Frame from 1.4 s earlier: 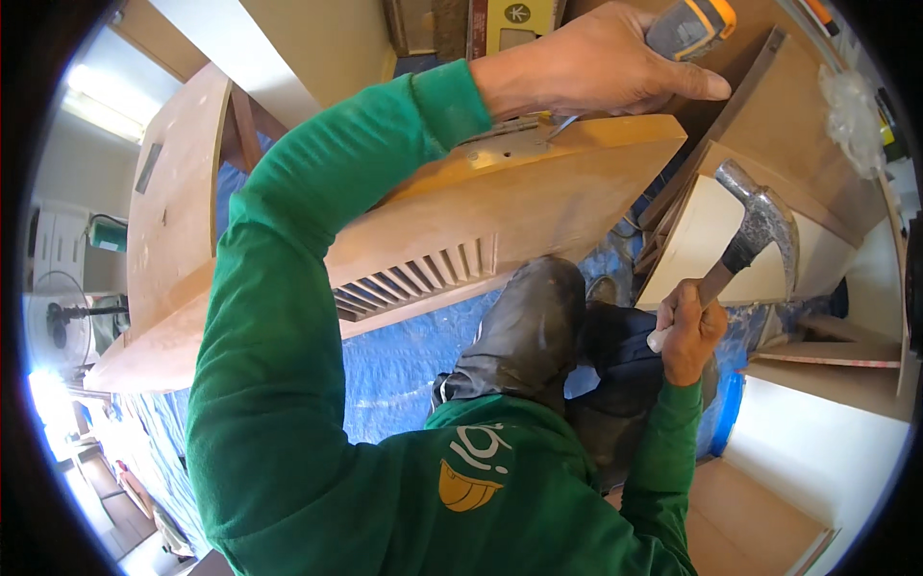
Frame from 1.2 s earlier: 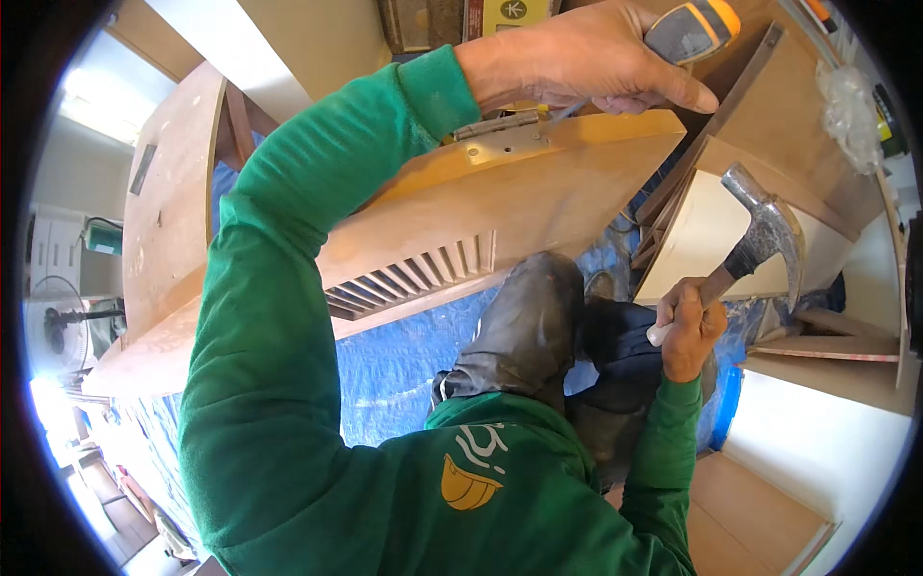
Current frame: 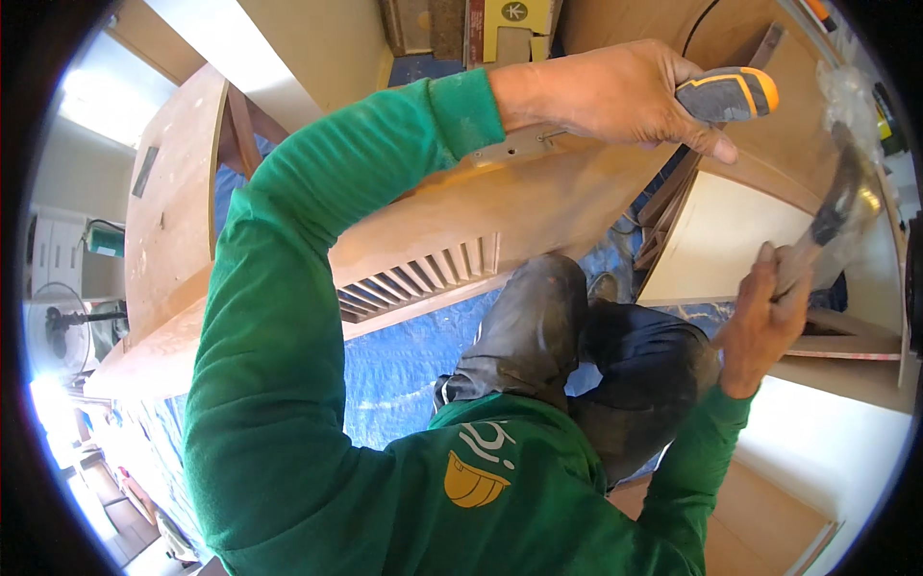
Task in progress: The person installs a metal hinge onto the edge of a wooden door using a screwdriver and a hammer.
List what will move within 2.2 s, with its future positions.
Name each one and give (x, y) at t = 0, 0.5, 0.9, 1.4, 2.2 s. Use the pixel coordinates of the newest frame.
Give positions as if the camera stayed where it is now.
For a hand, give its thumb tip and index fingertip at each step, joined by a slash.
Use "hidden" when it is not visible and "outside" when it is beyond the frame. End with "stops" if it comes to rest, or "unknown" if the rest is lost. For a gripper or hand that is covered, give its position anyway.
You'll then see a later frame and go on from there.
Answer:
gray and orange screwdriver: (699, 98) (703, 88) (696, 79) (667, 41) (621, 7)
claw hammer with wooden handle: (821, 233) (791, 189) (789, 168) (798, 110) (783, 55)
left hand: (729, 170)/(700, 144) (731, 152)/(698, 127) (736, 136)/(680, 121) (716, 89)/(665, 85) (656, 16)/(624, 29)
right hand: (766, 251)/(763, 255) (780, 218)/(786, 221) (775, 200)/(780, 205) (781, 143)/(786, 141) (759, 63)/(762, 50)

